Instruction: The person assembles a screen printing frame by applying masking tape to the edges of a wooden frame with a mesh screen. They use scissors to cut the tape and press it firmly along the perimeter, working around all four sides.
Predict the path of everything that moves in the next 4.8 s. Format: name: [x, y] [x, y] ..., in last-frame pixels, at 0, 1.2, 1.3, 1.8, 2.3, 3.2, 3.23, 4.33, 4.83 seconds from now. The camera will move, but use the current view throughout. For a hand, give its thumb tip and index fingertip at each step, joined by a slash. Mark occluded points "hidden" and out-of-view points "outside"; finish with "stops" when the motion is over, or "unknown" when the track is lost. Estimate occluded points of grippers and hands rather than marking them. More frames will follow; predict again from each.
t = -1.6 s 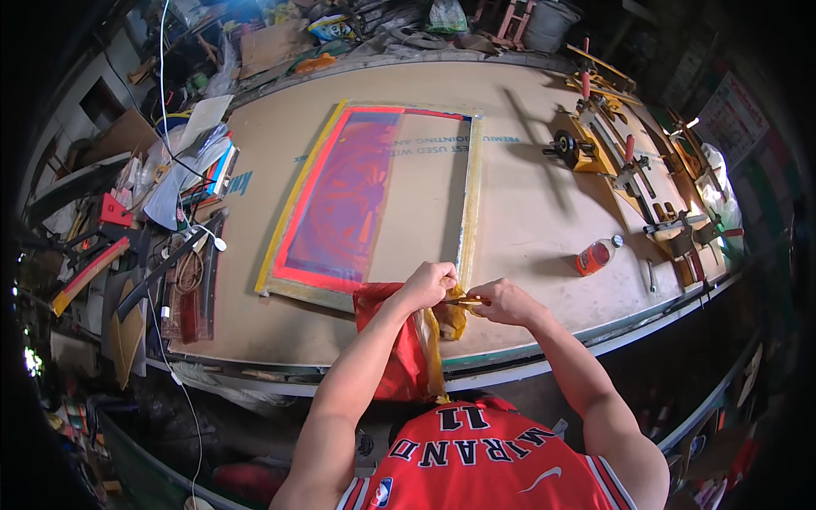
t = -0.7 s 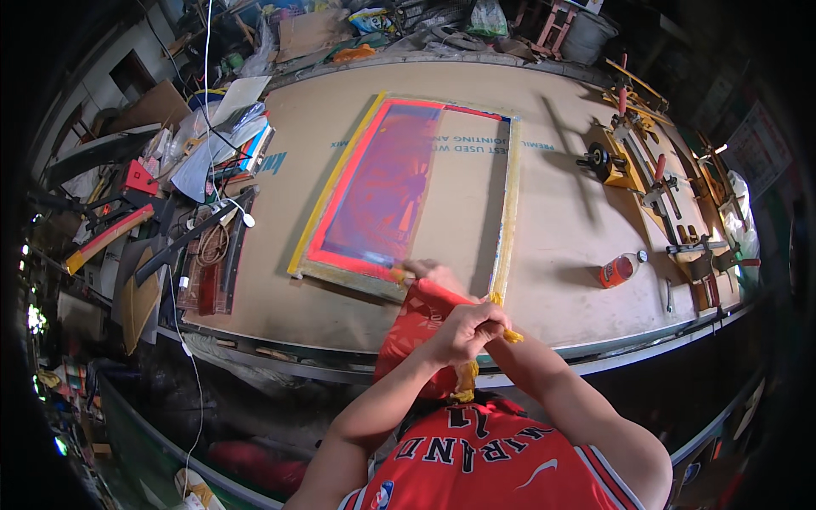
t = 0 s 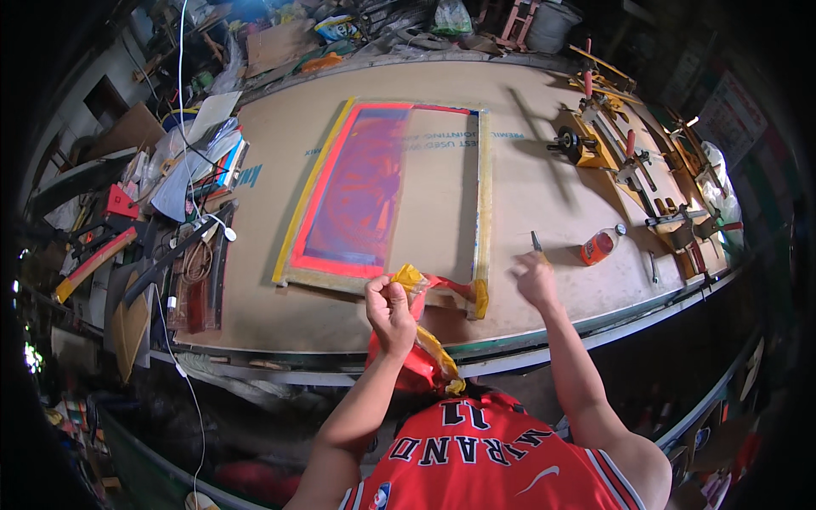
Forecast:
red mesh scrap with yellow tape: [418, 334] [396, 312] [411, 306] [401, 326] [297, 395] [257, 391] [257, 394] hidden hidden
left hand: [396, 284]/[394, 280] [371, 321]/[361, 316] [394, 320]/[384, 310] [422, 373]/[411, 324] [280, 400]/[284, 397] [280, 434]/[280, 431] [279, 433]/[279, 430] [419, 288]/[416, 264] [404, 309]/[405, 280]
right hand: [513, 269]/[518, 258] [467, 349]/[466, 304] [480, 337]/[469, 304] [415, 335]/[413, 314] [308, 396]/[296, 377] [253, 404]/[262, 392] [254, 407]/[262, 397] [486, 287]/[495, 284] [466, 320]/[491, 294]

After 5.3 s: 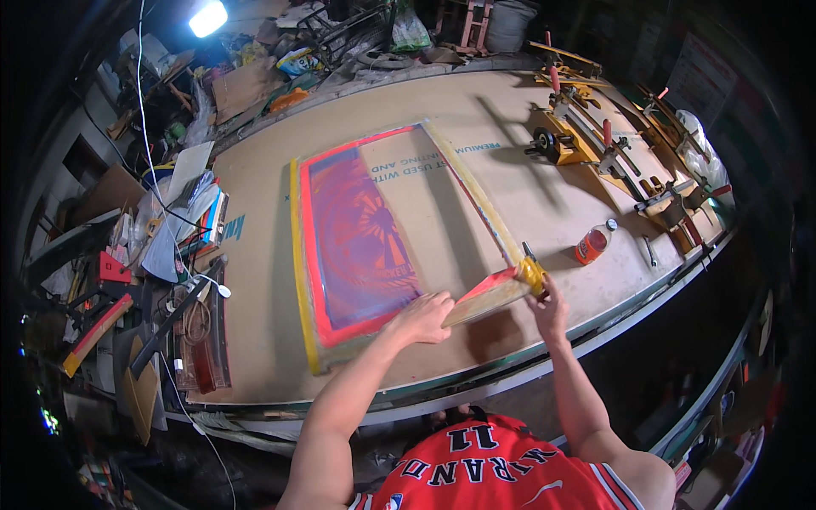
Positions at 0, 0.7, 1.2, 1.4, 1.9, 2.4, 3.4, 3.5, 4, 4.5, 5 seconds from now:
wooden screen printing frame: [396, 233] [371, 290] [384, 289] [382, 292] [386, 292] [384, 294] [382, 293] [383, 294] [385, 292] stops
left hand: [450, 328]/[447, 309] [497, 309]/[482, 288] [498, 308]/[483, 294] [514, 266]/[506, 254] [516, 267]/[515, 266] [512, 272]/[509, 276] [511, 271]/[514, 267] [513, 271]/[513, 267] [517, 265]/[516, 259] [517, 270]/[518, 264] [519, 268]/[521, 269]
right hand: [527, 298]/[545, 274] [521, 233]/[521, 220] [525, 264]/[529, 262] [526, 271]/[528, 262] [528, 274]/[527, 267] [525, 273]/[523, 262] [521, 271]/[522, 266] [518, 275]/[519, 270] [544, 283]/[545, 274] [531, 276]/[531, 270] [529, 277]/[531, 270]

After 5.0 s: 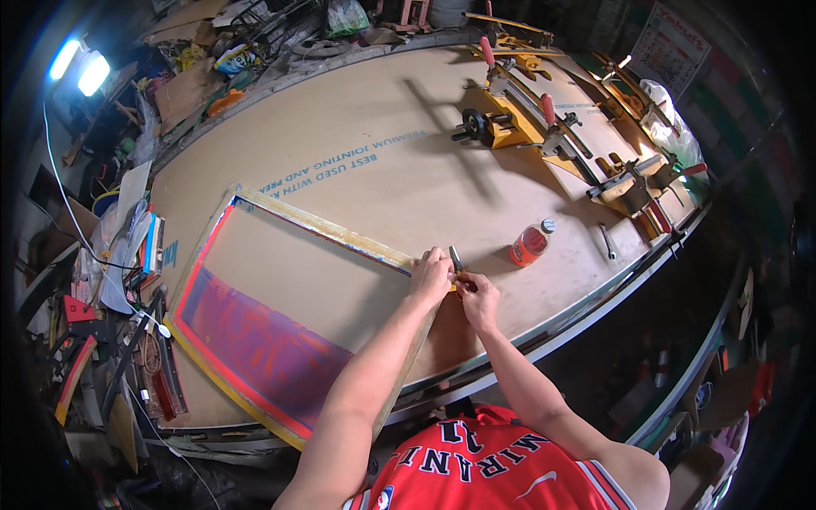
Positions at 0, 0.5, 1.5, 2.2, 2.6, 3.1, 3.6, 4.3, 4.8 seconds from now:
plastic bottle of red drink: [530, 244] [530, 244] [530, 226] [530, 209] stops
right hand: [458, 284]/[462, 275] [460, 281]/[462, 275] [511, 249]/[516, 248] [463, 282]/[460, 274] [463, 285]/[460, 277] [461, 279]/[459, 276] [463, 282]/[474, 261] [454, 278]/[454, 266] [468, 285]/[476, 270]

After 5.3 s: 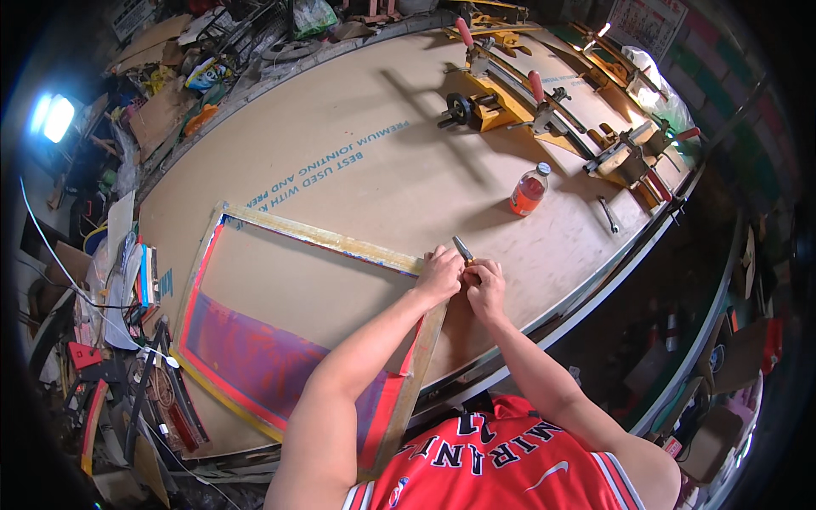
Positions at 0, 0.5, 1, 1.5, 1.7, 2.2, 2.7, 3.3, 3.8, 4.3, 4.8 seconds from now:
right hand: [469, 275]/[469, 269] [466, 280]/[466, 270] [459, 272]/[457, 263] [455, 272]/[455, 259] [455, 273]/[455, 257] [458, 270]/[454, 252] [456, 269]/[453, 256] [452, 275]/[455, 265] [463, 274]/[458, 269] [461, 275]/[459, 270] [459, 285]/[459, 279]

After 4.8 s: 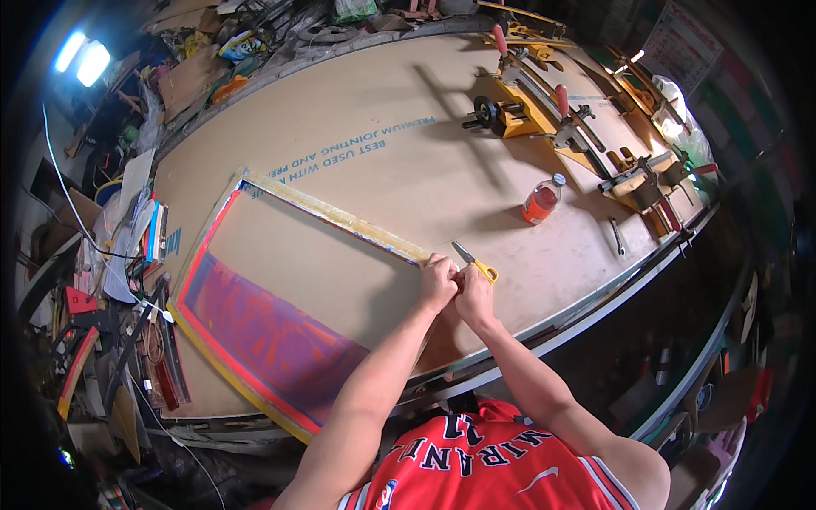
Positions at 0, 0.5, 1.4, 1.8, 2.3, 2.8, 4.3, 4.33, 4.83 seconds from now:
left hand: [451, 273]/[451, 275] [454, 268]/[454, 263] [453, 273]/[451, 273] [429, 244]/[428, 239] [437, 237]/[432, 242] [430, 234]/[427, 236] [444, 239]/[434, 249] [444, 239]/[434, 249] [432, 237]/[430, 243]
right hand: [463, 282]/[463, 276] [464, 276]/[464, 267] [460, 281]/[463, 279] [456, 271]/[456, 265] [460, 269]/[459, 263] [457, 267]/[458, 265] [460, 274]/[456, 276] [459, 272]/[455, 274] [456, 268]/[448, 273]

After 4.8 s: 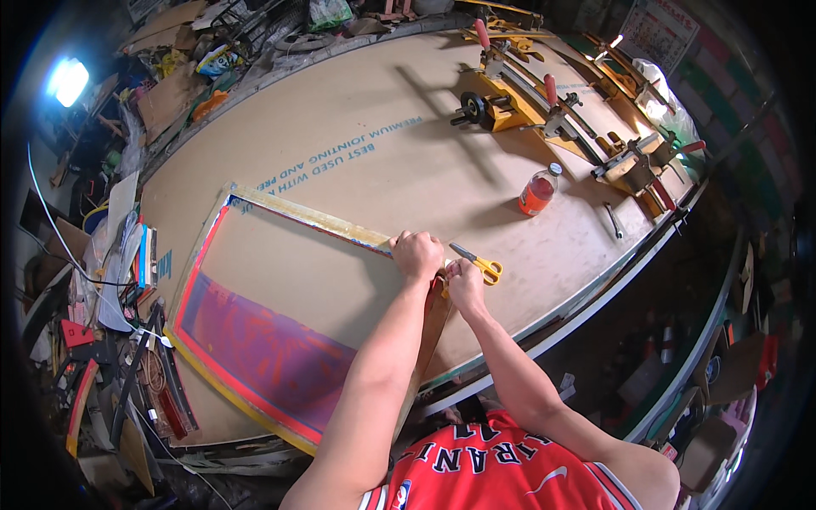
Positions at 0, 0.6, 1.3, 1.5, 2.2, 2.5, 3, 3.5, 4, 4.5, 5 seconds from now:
wooden screen printing frame: [302, 309] [304, 310] [306, 317] [306, 315] [303, 315] [301, 315] [300, 321] [299, 330] [305, 322] [296, 320] [293, 323]
left hand: [429, 239]/[427, 245] [437, 240]/[432, 247] [464, 276]/[461, 276] [463, 274]/[460, 274] [452, 274]/[450, 279] [453, 275]/[453, 282] [393, 373]/[392, 376] [435, 299]/[428, 268] [441, 280]/[438, 282] [447, 298]/[448, 298] [395, 402]/[394, 409]
right hand: [456, 268]/[449, 274] [458, 276]/[455, 273] [466, 283]/[469, 276] [467, 281]/[471, 277] [448, 240]/[452, 243] [435, 238]/[451, 251] [437, 236]/[449, 244] [471, 269]/[474, 258] [432, 251]/[446, 253] [416, 257]/[446, 254] [418, 259]/[442, 259]

